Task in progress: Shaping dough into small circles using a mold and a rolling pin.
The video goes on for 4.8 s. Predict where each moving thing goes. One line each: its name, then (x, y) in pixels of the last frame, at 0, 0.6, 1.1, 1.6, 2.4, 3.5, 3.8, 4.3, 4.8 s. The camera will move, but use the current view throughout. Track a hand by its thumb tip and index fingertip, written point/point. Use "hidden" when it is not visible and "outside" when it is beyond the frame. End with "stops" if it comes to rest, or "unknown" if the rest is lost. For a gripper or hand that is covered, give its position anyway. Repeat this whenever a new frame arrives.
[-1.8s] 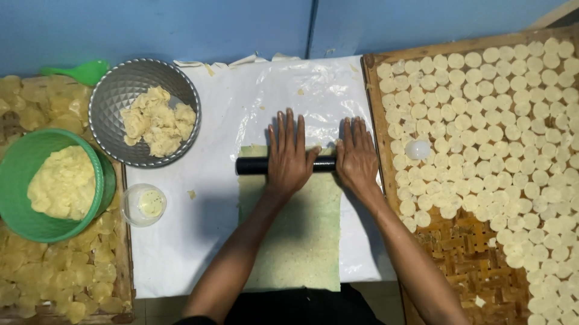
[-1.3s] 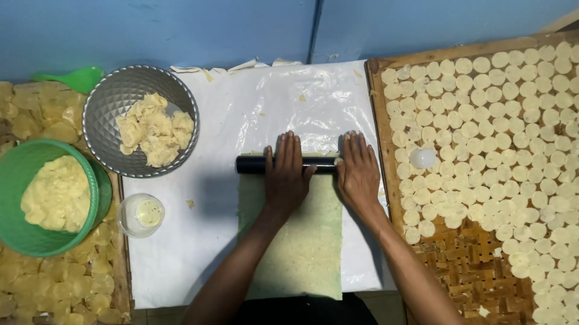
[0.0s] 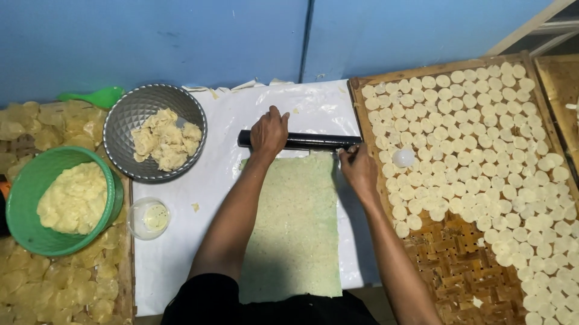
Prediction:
black rolling pin: (300, 142) (298, 137) (299, 139) (299, 139) (299, 136) (302, 136) (303, 162) (290, 194) (292, 192)
left hand: (288, 114)/(278, 120) (284, 112)/(276, 118) (283, 112)/(276, 120) (284, 112)/(277, 120) (286, 112)/(278, 121) (300, 146)/(295, 131) (303, 173)/(292, 159) (292, 208)/(277, 195) (298, 206)/(293, 191)
right hand: (340, 154)/(350, 153) (311, 154)/(316, 160) (306, 154)/(310, 158) (305, 143)/(308, 142) (319, 166)/(321, 166) (321, 171)/(322, 168) (321, 183)/(319, 172) (336, 183)/(333, 175) (327, 187)/(325, 172)

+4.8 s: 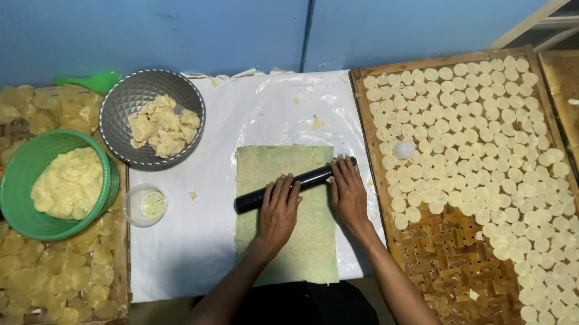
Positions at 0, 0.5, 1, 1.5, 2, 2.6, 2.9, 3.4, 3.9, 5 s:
black rolling pin: (296, 183) (288, 161) (289, 163) (290, 150) (295, 171) (301, 199) (297, 185) (292, 188) (296, 191) (302, 157)
left hand: (302, 197)/(298, 182) (300, 150)/(278, 130) (304, 151)/(278, 126) (280, 127)/(271, 117) (261, 179)/(266, 176) (285, 221)/(288, 204) (286, 187)/(277, 167) (281, 197)/(285, 178) (299, 191)/(287, 165) (304, 126)/(279, 102)
right hand: (331, 178)/(329, 163) (309, 136)/(312, 119) (315, 141)/(319, 122) (318, 104)/(328, 92) (334, 156)/(328, 146) (350, 199)/(353, 181) (334, 182)/(336, 161) (330, 189)/(338, 172) (333, 188)/(338, 168) (335, 129)/(343, 109)

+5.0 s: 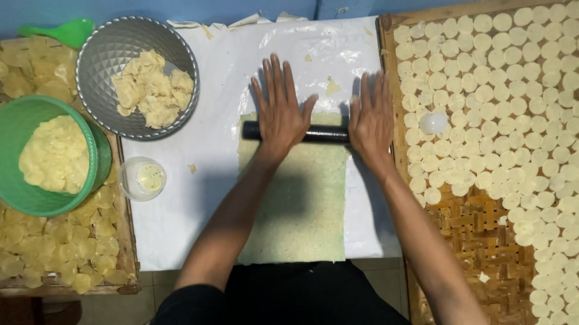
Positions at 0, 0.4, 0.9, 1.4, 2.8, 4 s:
black rolling pin: (312, 134) (320, 144) (320, 106) (321, 97) (302, 147) (316, 197)
left hand: (318, 95)/(288, 62) (322, 121)/(295, 88) (291, 88)/(280, 60) (286, 114)/(293, 89) (269, 168)/(270, 146) (281, 222)/(274, 201)
right hand: (356, 100)/(370, 73) (338, 149)/(346, 121) (340, 73)/(355, 46) (377, 63)/(375, 54) (335, 127)/(340, 102) (350, 230)/(359, 209)

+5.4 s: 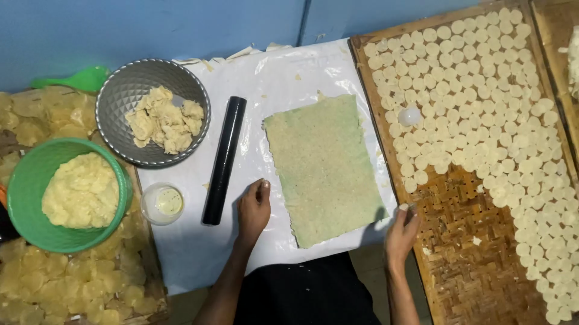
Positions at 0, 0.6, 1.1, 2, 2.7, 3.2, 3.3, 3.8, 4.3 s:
small white round plastic mold: (410, 116) (413, 122) (314, 135) (277, 123) (305, 108) (293, 118) (292, 119) (288, 117) (311, 111)
left hand: (267, 183)/(264, 182) (261, 159)/(262, 142) (256, 134)/(268, 117) (257, 132)/(261, 117) (258, 133)/(267, 114) (257, 133)/(268, 117) stops
right hand: (404, 209)/(403, 206) (404, 127)/(424, 123) (310, 144)/(322, 128) (272, 130)/(284, 118) (295, 113)/(302, 103) (287, 123)/(297, 112) (286, 122)/(299, 115) (282, 121)/(295, 113) (306, 120)/(313, 104)

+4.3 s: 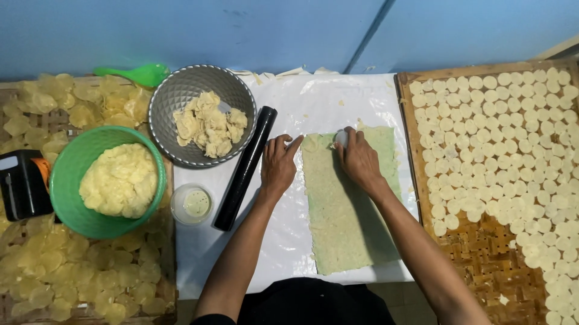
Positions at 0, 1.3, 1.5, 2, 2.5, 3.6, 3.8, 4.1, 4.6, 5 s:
small white round plastic mold: (343, 138) (358, 139) (354, 137) (350, 139) (375, 144) (396, 139) (392, 139) (384, 138) (386, 132) (321, 161)
right hand: (337, 145)/(346, 132) (352, 144)/(362, 132) (348, 141)/(358, 135) (345, 142)/(354, 136) (368, 148)/(378, 138) (388, 141)/(396, 133) (385, 146)/(395, 134) (376, 137)/(389, 132) (377, 133)/(390, 131) (315, 166)/(326, 152)

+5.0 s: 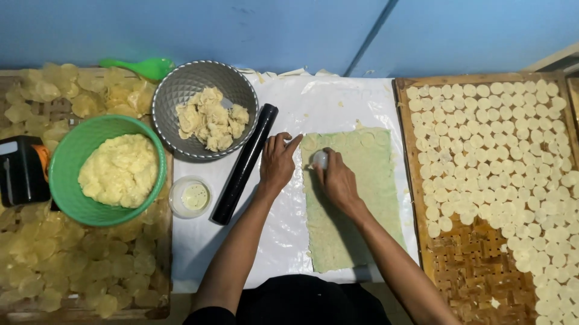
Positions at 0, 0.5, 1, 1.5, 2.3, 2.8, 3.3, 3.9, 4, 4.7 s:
small white round plastic mold: (321, 159) (309, 156) (308, 155) (330, 162) (323, 156) (326, 157) (341, 155) (338, 154) (342, 153) (354, 154)
right hand: (316, 164)/(326, 150) (302, 160)/(317, 155) (302, 162)/(314, 153) (322, 165)/(333, 155) (316, 159)/(329, 153) (319, 159)/(330, 153) (334, 158)/(346, 151) (330, 156)/(341, 151) (335, 156)/(346, 151) (346, 155)/(360, 154)

